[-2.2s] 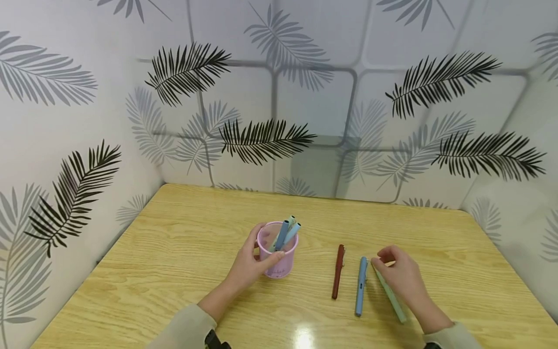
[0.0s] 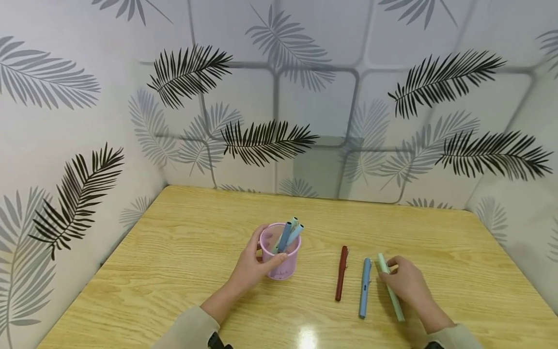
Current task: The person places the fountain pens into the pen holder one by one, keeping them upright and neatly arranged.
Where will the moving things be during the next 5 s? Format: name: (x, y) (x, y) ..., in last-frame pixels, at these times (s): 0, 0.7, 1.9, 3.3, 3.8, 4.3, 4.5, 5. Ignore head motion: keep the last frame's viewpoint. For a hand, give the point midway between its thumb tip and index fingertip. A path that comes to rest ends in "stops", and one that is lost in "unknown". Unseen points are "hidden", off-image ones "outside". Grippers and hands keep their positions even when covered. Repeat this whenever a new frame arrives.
light green fountain pen: (391, 287) (387, 279) (362, 263) (330, 234) (322, 225) (309, 230) (304, 235) (274, 250)
right hand: (377, 262) (374, 253) (353, 238) (331, 218) (324, 213) (315, 217) (312, 222) (311, 229)

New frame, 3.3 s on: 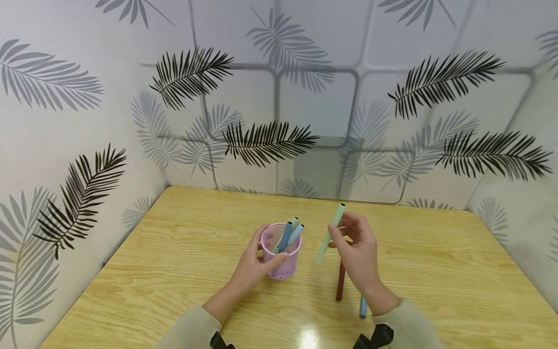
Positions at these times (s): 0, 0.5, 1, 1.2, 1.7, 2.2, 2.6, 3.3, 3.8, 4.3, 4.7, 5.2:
light green fountain pen: (330, 234) (323, 224) (309, 230) (305, 235) (275, 250) stops
blue fountain pen: (364, 306) (364, 306) (364, 306) (364, 306) (364, 306) (364, 306) (364, 306) (364, 306) (364, 306) (364, 306) (366, 289) (366, 289)
right hand: (331, 218) (325, 213) (315, 217) (313, 221) (312, 229) (316, 233) (322, 234) (331, 242) (350, 250) (363, 258) (362, 264) (361, 266)

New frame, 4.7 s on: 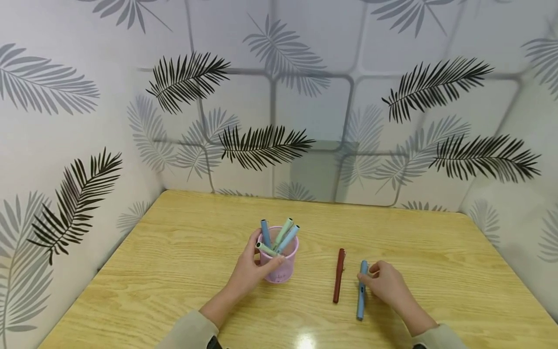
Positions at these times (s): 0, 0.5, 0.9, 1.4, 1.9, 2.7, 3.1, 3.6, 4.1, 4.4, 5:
blue fountain pen: (362, 290) (362, 290) (370, 290) (364, 279) (358, 273) (337, 256) (332, 240) (320, 225) (308, 224) (303, 231) (275, 254)
right hand: (359, 266) (357, 268) (359, 265) (356, 253) (349, 247) (334, 235) (333, 225) (324, 212) (315, 211) (309, 218) (313, 224)

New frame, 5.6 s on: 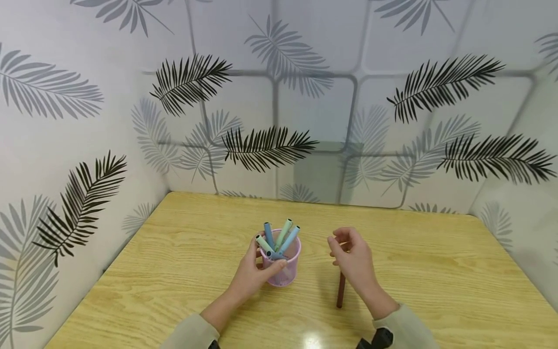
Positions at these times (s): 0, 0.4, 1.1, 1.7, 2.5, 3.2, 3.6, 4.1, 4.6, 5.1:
dark red fountain pen: (342, 284) (342, 284) (342, 284) (342, 280) (343, 281) (348, 281) (347, 276) (340, 270) (330, 256) (317, 233)
right hand: (328, 231) (332, 235) (342, 243) (344, 255) (339, 261) (340, 261) (339, 255) (333, 249) (327, 235) (319, 221)

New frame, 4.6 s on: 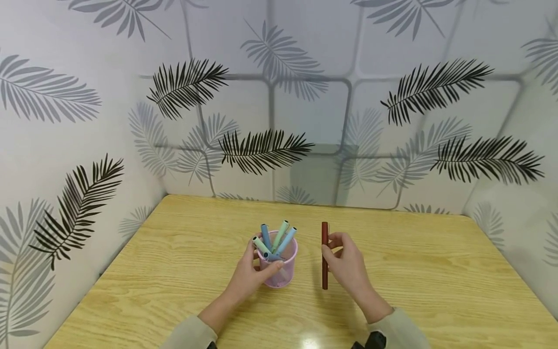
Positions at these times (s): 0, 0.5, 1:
dark red fountain pen: (325, 256) (313, 234) (307, 228)
right hand: (323, 236) (314, 222) (311, 220)

